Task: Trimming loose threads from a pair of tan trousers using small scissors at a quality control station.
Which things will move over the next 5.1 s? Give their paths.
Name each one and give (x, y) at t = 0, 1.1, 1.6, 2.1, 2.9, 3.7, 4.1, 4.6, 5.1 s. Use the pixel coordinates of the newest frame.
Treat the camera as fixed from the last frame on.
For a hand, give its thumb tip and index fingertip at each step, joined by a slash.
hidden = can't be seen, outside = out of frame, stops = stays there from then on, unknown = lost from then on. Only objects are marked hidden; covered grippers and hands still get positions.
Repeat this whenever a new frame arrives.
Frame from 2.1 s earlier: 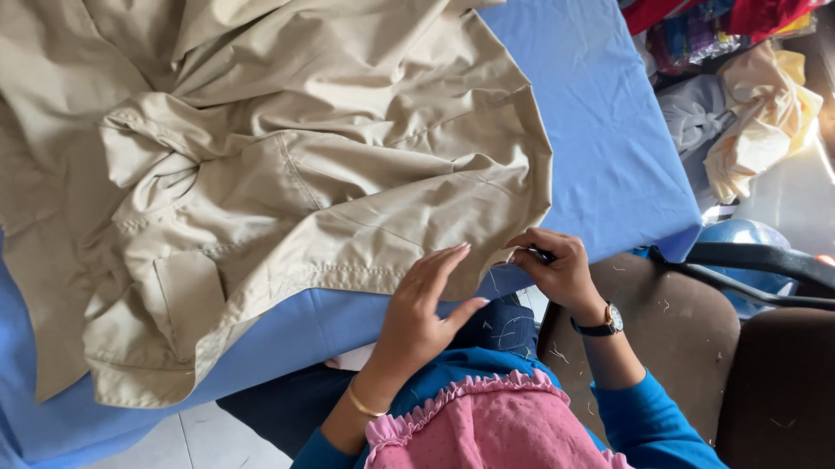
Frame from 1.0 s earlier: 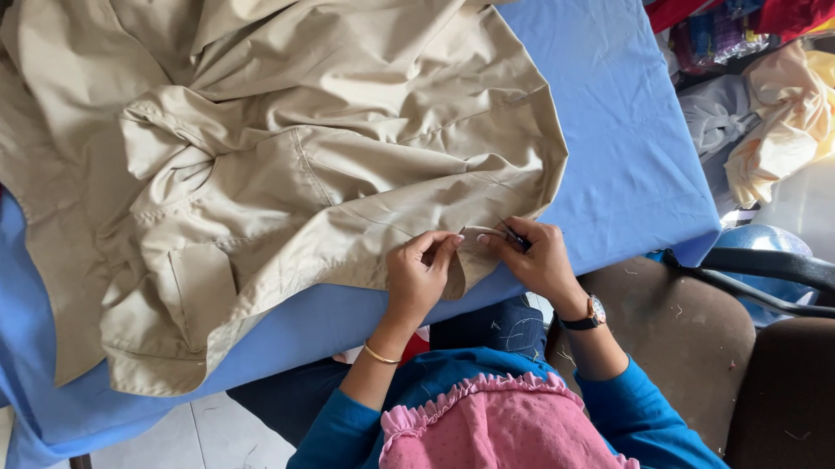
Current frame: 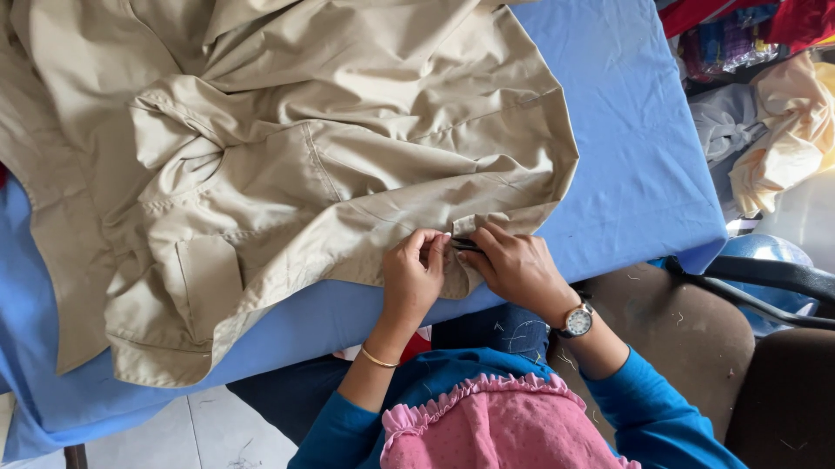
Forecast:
tan collared garment: (304, 154) (304, 152) (304, 152) (304, 152) (300, 141) (350, 165) (338, 170) (342, 165) (331, 179)
small black thread snips with cord: (470, 244) (565, 269) (546, 238) (556, 246) (501, 238) hidden hidden hidden hidden
left hand: (443, 232)/(445, 240) (387, 259)/(401, 286) (380, 383)/(368, 386) (390, 365)/(387, 358) (352, 370)/(357, 358) (182, 382)/(183, 364) (186, 375)/(187, 353) (157, 346)/(174, 342) (282, 350)/(296, 369)
right hand: (462, 252)/(476, 242) (563, 226)/(551, 230) (519, 247)/(519, 222) (531, 248)/(539, 258) (488, 244)/(483, 209) (689, 243)/(680, 253) (689, 259)/(673, 253) (676, 242)/(669, 242) (592, 195)/(592, 189)

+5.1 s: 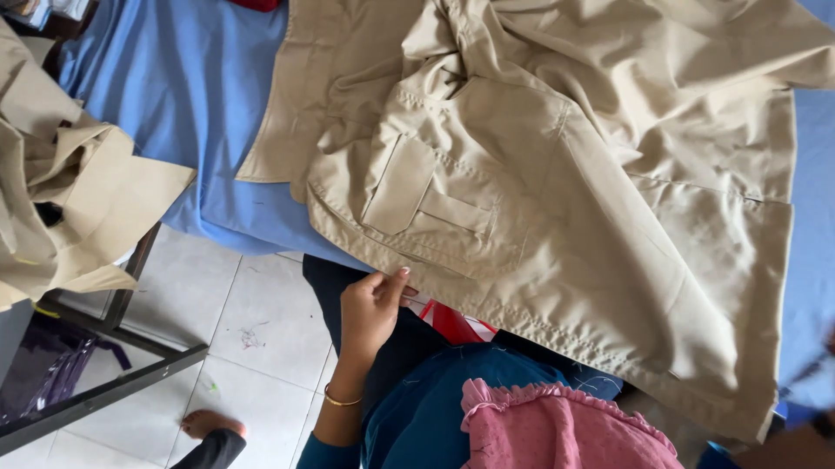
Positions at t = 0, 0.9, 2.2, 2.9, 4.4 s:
tan collared garment: (548, 154) (539, 152) (530, 129) stops
small black thread snips with cord: hidden (476, 224) (385, 191) (394, 192) (383, 205)
left hand: (410, 272)/(407, 295) (350, 232)/(344, 220) (378, 222)/(357, 207) (368, 216)/(360, 212) (371, 222)/(359, 212)
right hand: (773, 307)/(776, 302) (457, 234)/(454, 216) (378, 196)/(358, 185) (386, 208)/(389, 187) (380, 213)/(389, 201)

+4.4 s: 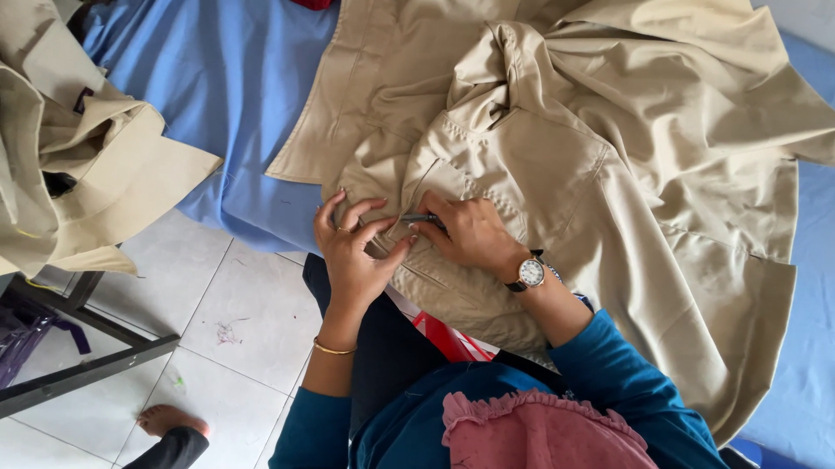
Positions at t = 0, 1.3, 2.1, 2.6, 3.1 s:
small black thread snips with cord: (420, 219) (410, 218) (400, 235) (397, 238) (735, 402)
left hand: (404, 234)/(395, 223) (394, 238)/(391, 225) (377, 229)/(379, 232) (357, 228)/(367, 218) (377, 251)/(384, 227)
right hand: (416, 226)/(425, 215) (416, 224)/(421, 216) (404, 241)/(413, 235) (400, 247)/(406, 237) (699, 393)/(692, 386)

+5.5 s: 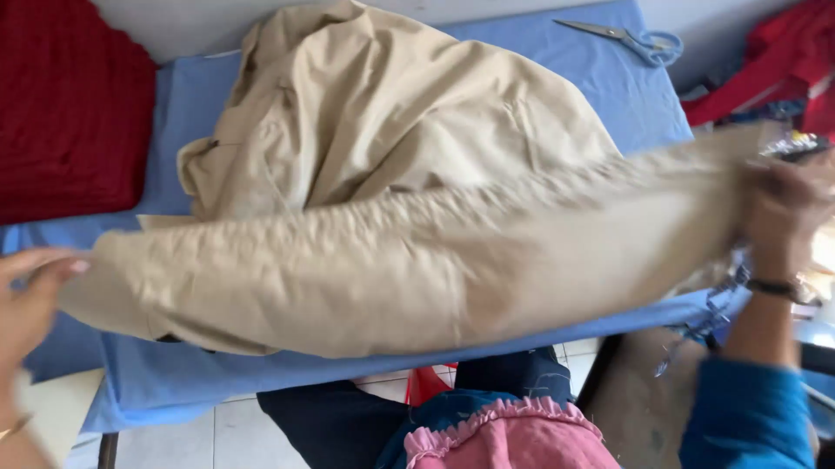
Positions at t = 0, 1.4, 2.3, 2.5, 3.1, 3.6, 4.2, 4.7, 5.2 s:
tan collared garment: (411, 202) (394, 189) (394, 189) (394, 189) (383, 185) (380, 188) (404, 188) (410, 188) (402, 188)
small black thread snips with cord: (796, 152) (485, 229) (433, 188) (380, 200) (319, 206) stops
left hand: (79, 258)/(85, 258) (382, 279)/(336, 236) (344, 407)/(350, 375) (253, 251)/(233, 238) (242, 231)/(253, 236) (339, 415)/(343, 423) (229, 234)/(226, 220) (237, 230)/(238, 228) (240, 226)/(228, 214)
right hand: (751, 185)/(750, 168) (480, 202)/(467, 189) (433, 187)/(423, 188) (375, 211)/(372, 202) (309, 211)/(312, 206) stops

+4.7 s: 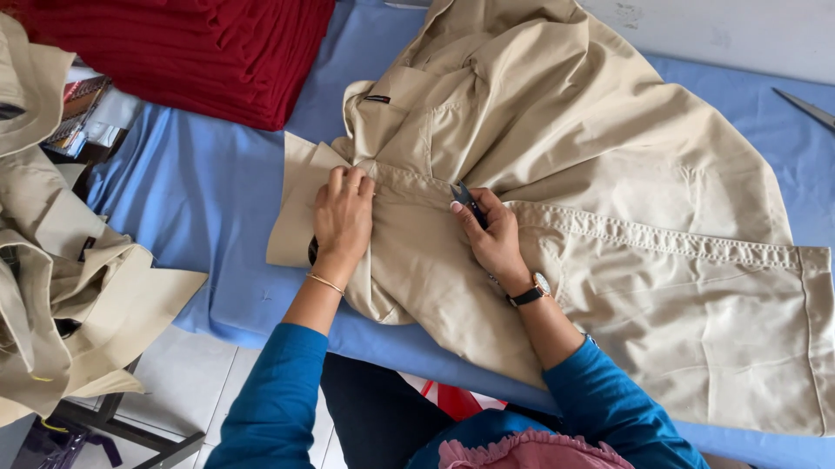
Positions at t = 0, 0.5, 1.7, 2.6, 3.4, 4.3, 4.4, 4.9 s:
small black thread snips with cord: (467, 202) (467, 202) (385, 202) (402, 187) (464, 199) (424, 198) (425, 198) (414, 206)
left hand: (365, 191)/(366, 190) (377, 192)/(371, 177) (357, 186)/(355, 197) (293, 185)/(311, 191) (403, 222)/(370, 192) (390, 205)/(375, 215) (387, 203)/(373, 214) (377, 207)/(371, 214)
right hand: (459, 206)/(460, 204) (459, 204)/(460, 202) (381, 210)/(397, 202) (389, 193)/(403, 190) (455, 199)/(464, 196) (412, 208)/(426, 191) (412, 205)/(426, 191) (403, 219)/(415, 200)

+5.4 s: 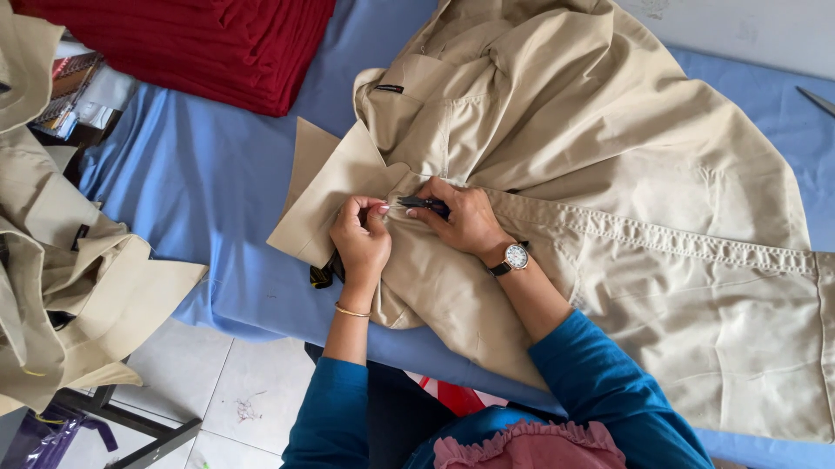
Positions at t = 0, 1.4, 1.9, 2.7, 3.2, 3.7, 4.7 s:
tan collared garment: (548, 211) (559, 206) (570, 211) (590, 207) (583, 214) (597, 218) (611, 218)
small black thread snips with cord: (421, 203) (533, 383) (658, 255) (664, 232) (658, 227) (632, 239) (632, 237)
left hand: (383, 199)/(378, 208) (381, 197)/(379, 199) (504, 265)/(474, 213) (590, 237)/(595, 217) (591, 215)/(573, 217) (583, 242)/(588, 215) (596, 224)/(594, 220)
right hand: (411, 213)/(420, 199) (533, 412)/(529, 374) (623, 239)/(627, 224) (644, 232)/(660, 216) (643, 230)/(656, 216) (613, 240)/(622, 210) (608, 236)/(629, 230)

